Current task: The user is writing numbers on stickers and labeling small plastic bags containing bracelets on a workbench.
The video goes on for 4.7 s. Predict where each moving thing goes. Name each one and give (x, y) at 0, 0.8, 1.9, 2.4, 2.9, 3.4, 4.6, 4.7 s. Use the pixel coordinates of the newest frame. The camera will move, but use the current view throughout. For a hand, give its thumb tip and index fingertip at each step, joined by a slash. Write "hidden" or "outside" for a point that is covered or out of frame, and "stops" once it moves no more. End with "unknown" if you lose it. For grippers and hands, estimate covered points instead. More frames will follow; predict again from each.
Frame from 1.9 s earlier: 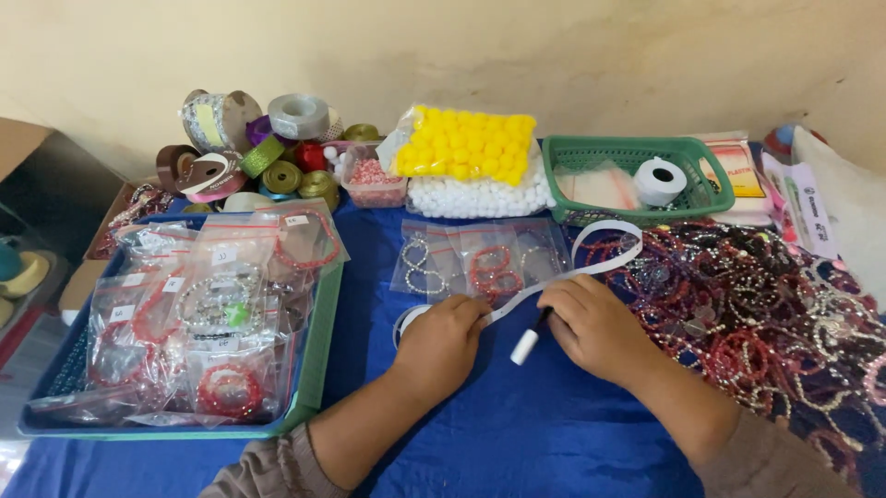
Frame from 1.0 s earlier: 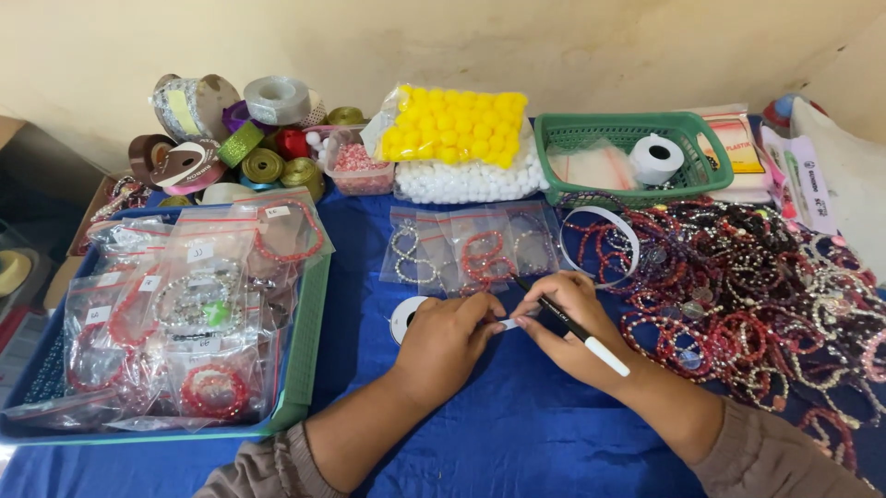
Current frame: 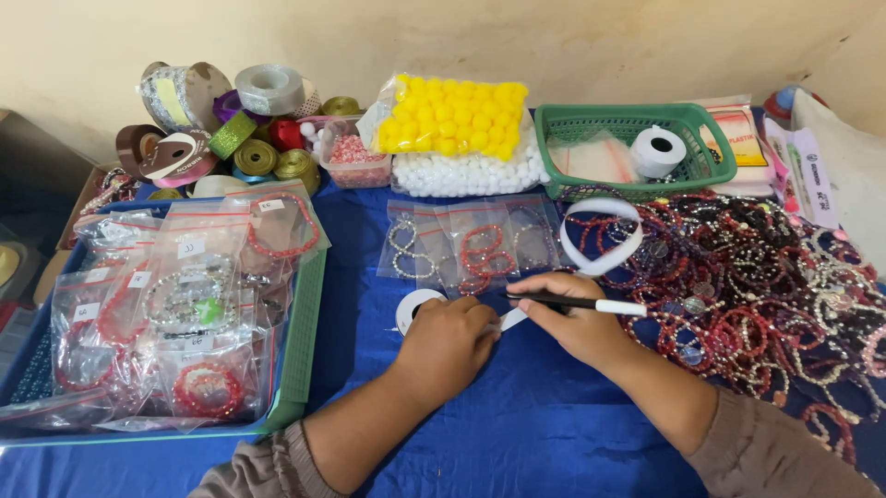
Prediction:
black marker with white cap: (577, 303) (576, 297) (577, 295) (585, 293) (507, 325) stops
white label strip trailing from a roll: (521, 314) (516, 315) (517, 314) (531, 305) (532, 314) (521, 305) (516, 278) (512, 279)
left hand: (494, 338)/(490, 330) (497, 336)/(489, 333) (498, 338)/(489, 334) (502, 336)/(493, 326) (496, 337)/(490, 337) (493, 324)/(493, 318) (494, 328)/(505, 314) (491, 328)/(501, 317)
right hand: (522, 304)/(511, 291) (529, 310)/(527, 312) (532, 311)/(533, 311) (545, 267)/(545, 253) (550, 284)/(537, 263) (515, 325)/(514, 301) (510, 323)/(512, 285) (511, 321)/(516, 283)

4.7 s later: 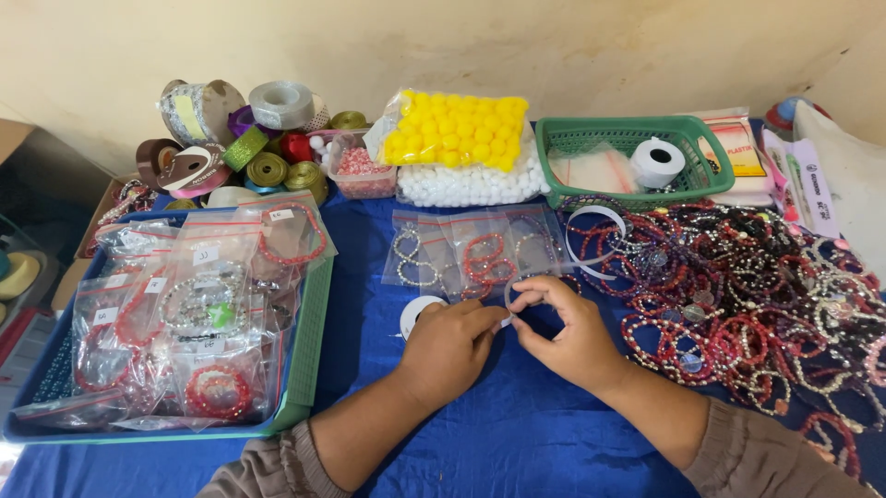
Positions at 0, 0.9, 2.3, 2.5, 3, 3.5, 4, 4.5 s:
white label strip trailing from a roll: (515, 282) (523, 292) (515, 337) stops
small white numbered sticker: (507, 321) (525, 304) (513, 233) (512, 228) (516, 232) (517, 241) (514, 305) (505, 324)
small clear bag with red bracelet: (485, 255) (485, 255) (485, 255) (494, 268) (487, 271) (503, 252) (503, 340) (503, 345)
left hand: (494, 330)/(504, 319) (506, 334)/(508, 316) (492, 253)/(454, 232) (492, 258)/(447, 242) (488, 252)/(460, 227) (488, 226)/(491, 225) (482, 301)/(506, 302) (479, 312)/(503, 316)
right hand: (514, 324)/(519, 286) (528, 309)/(537, 279) (522, 236)/(533, 203) (520, 234)/(531, 203) (523, 237)/(534, 206) (530, 244)/(538, 208) (530, 307)/(529, 267) (519, 327)/(521, 279)

